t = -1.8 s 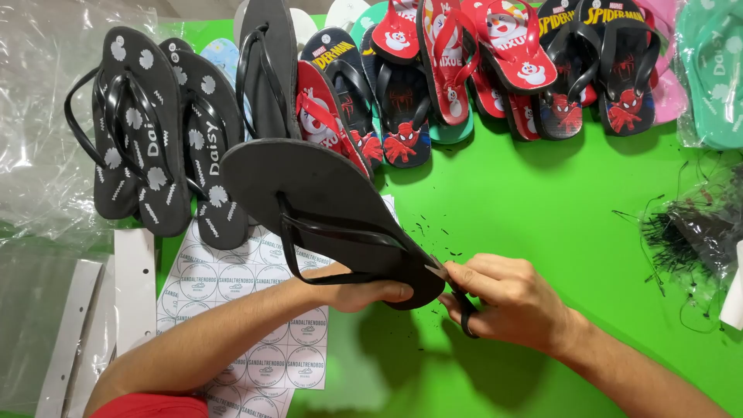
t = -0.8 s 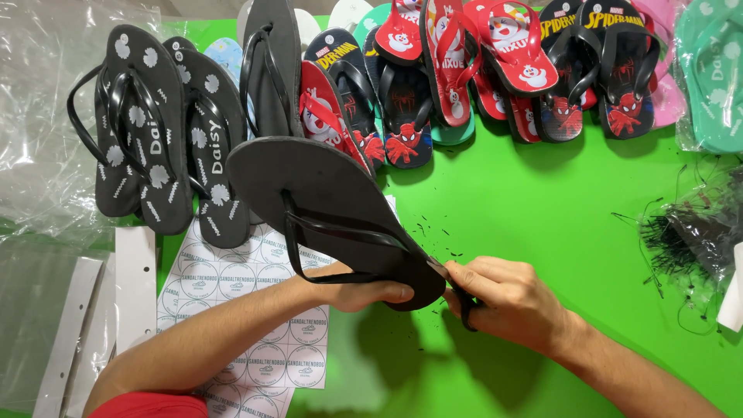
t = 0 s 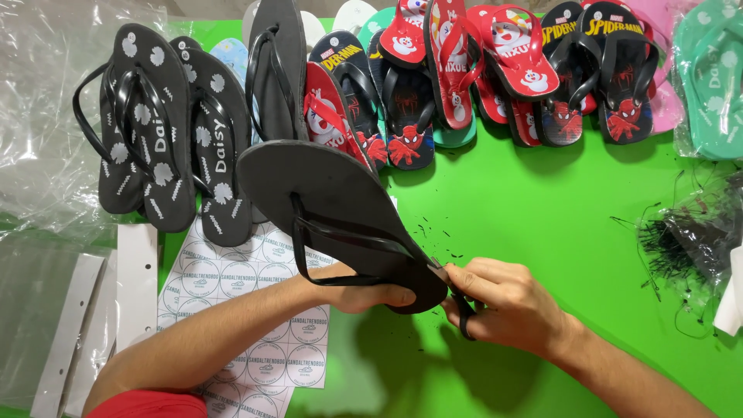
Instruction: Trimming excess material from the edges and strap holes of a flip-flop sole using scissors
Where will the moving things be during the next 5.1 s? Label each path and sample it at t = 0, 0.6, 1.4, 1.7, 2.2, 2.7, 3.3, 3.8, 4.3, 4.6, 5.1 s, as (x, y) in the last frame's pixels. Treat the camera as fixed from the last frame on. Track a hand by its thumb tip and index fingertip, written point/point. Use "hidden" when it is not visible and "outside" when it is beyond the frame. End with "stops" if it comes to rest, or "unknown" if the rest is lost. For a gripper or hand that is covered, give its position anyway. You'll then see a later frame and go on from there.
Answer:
left hand: (399, 296)/(424, 282) (399, 297)/(401, 295) (399, 295)/(413, 294) (400, 296)/(418, 286) (399, 294)/(410, 289) (401, 293)/(396, 299) (400, 294)/(407, 296) (403, 296)/(406, 293) (404, 294)/(400, 293) (402, 297)/(419, 289) (404, 296)/(429, 286)

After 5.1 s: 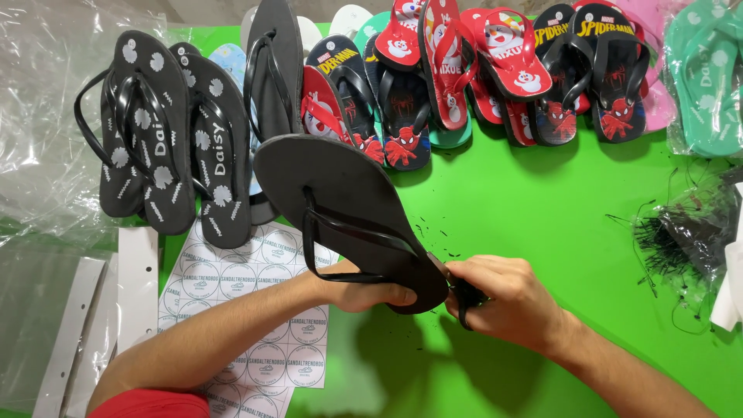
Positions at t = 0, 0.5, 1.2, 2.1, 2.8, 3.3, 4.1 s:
left hand: (402, 296)/(427, 285) (404, 296)/(421, 284) (402, 297)/(411, 290) (402, 297)/(411, 290) (405, 301)/(435, 277) (403, 299)/(401, 298) (406, 303)/(424, 289)

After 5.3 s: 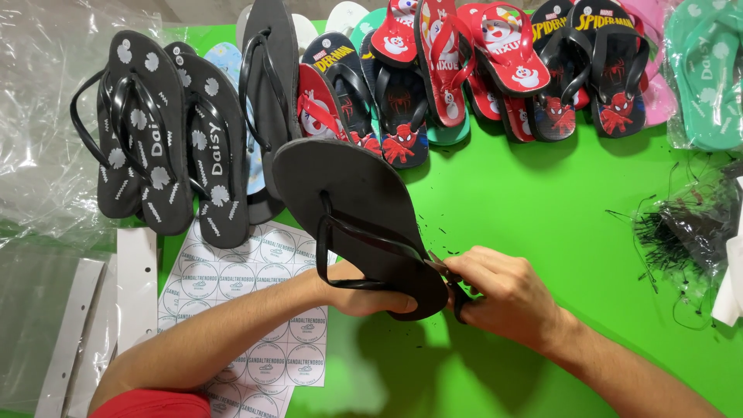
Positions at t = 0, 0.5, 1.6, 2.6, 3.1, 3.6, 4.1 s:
plain black flip-flop: (360, 226) (361, 227) (419, 254) (455, 222) (452, 228) (448, 236) (442, 250)
black-handled scissors: (455, 286) (454, 284) (499, 260) (524, 244) (518, 250) (487, 289) (538, 263)
left hand: (406, 304)/(436, 287) (406, 301)/(418, 293) (409, 338)/(405, 309) (408, 289)/(432, 261) (399, 290)/(424, 272) (366, 304)/(434, 260) (370, 266)/(422, 286)
right hand: (456, 288)/(444, 270) (462, 288)/(441, 266) (464, 282)/(490, 255) (482, 257)/(520, 236) (470, 267)/(508, 242) (453, 294)/(481, 270) (489, 241)/(545, 243)

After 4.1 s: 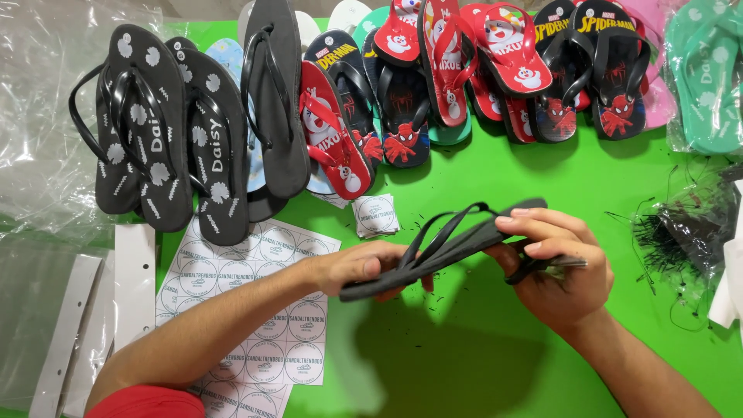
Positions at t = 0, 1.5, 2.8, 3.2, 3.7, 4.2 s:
plain black flip-flop: (445, 252) (391, 224) (342, 220) (342, 220) (344, 222) (347, 225)
black-handled scissors: (540, 266) (484, 289) (463, 292) (457, 288) (453, 295) (452, 301)
left hand: (372, 267)/(423, 288) (407, 282)/(418, 217) (321, 263)/(380, 210) (317, 261)/(378, 208) (327, 263)/(380, 209) (343, 267)/(384, 220)
right hand: (491, 244)/(548, 246) (452, 283)/(470, 271) (460, 283)/(450, 272) (460, 282)/(460, 278) (458, 288)/(457, 286) (456, 288)/(456, 290)

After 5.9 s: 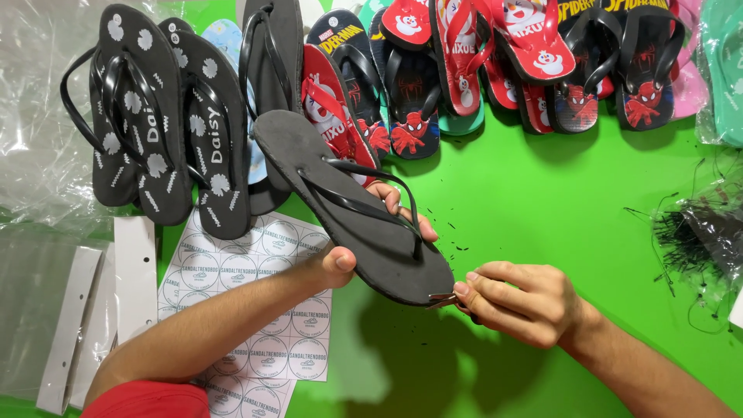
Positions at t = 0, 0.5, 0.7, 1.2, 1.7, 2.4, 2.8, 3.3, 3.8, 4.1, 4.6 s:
left hand: (353, 259)/(393, 212) (355, 260)/(390, 212) (354, 259)/(390, 213) (362, 265)/(393, 214) (361, 265)/(392, 214) (366, 274)/(394, 216) (363, 269)/(394, 216) (370, 277)/(397, 217) stops

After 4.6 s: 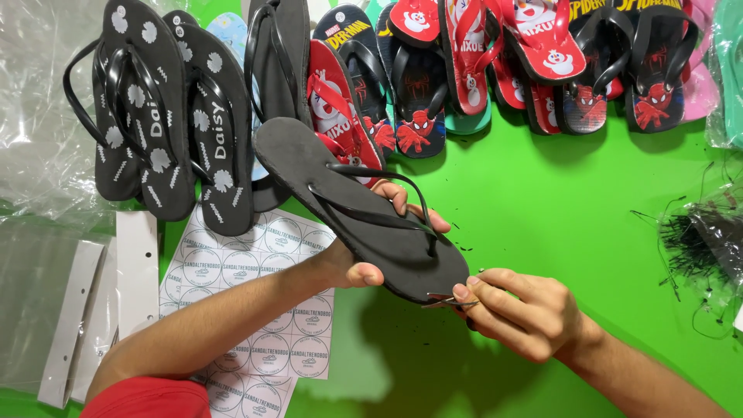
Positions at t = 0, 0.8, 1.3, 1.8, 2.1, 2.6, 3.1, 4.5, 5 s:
left hand: (379, 280)/(398, 216) (379, 276)/(396, 215) (376, 275)/(396, 214) (381, 280)/(393, 214) (382, 285)/(394, 218) (382, 285)/(396, 217) (384, 288)/(396, 217) (387, 290)/(401, 218) (390, 294)/(401, 218)
right hand: (465, 289)/(466, 292) (478, 283)/(470, 285) (481, 282)/(476, 286) (477, 279)/(477, 286) (477, 283)/(480, 294) (472, 288)/(477, 296) (469, 287)/(474, 296) stops

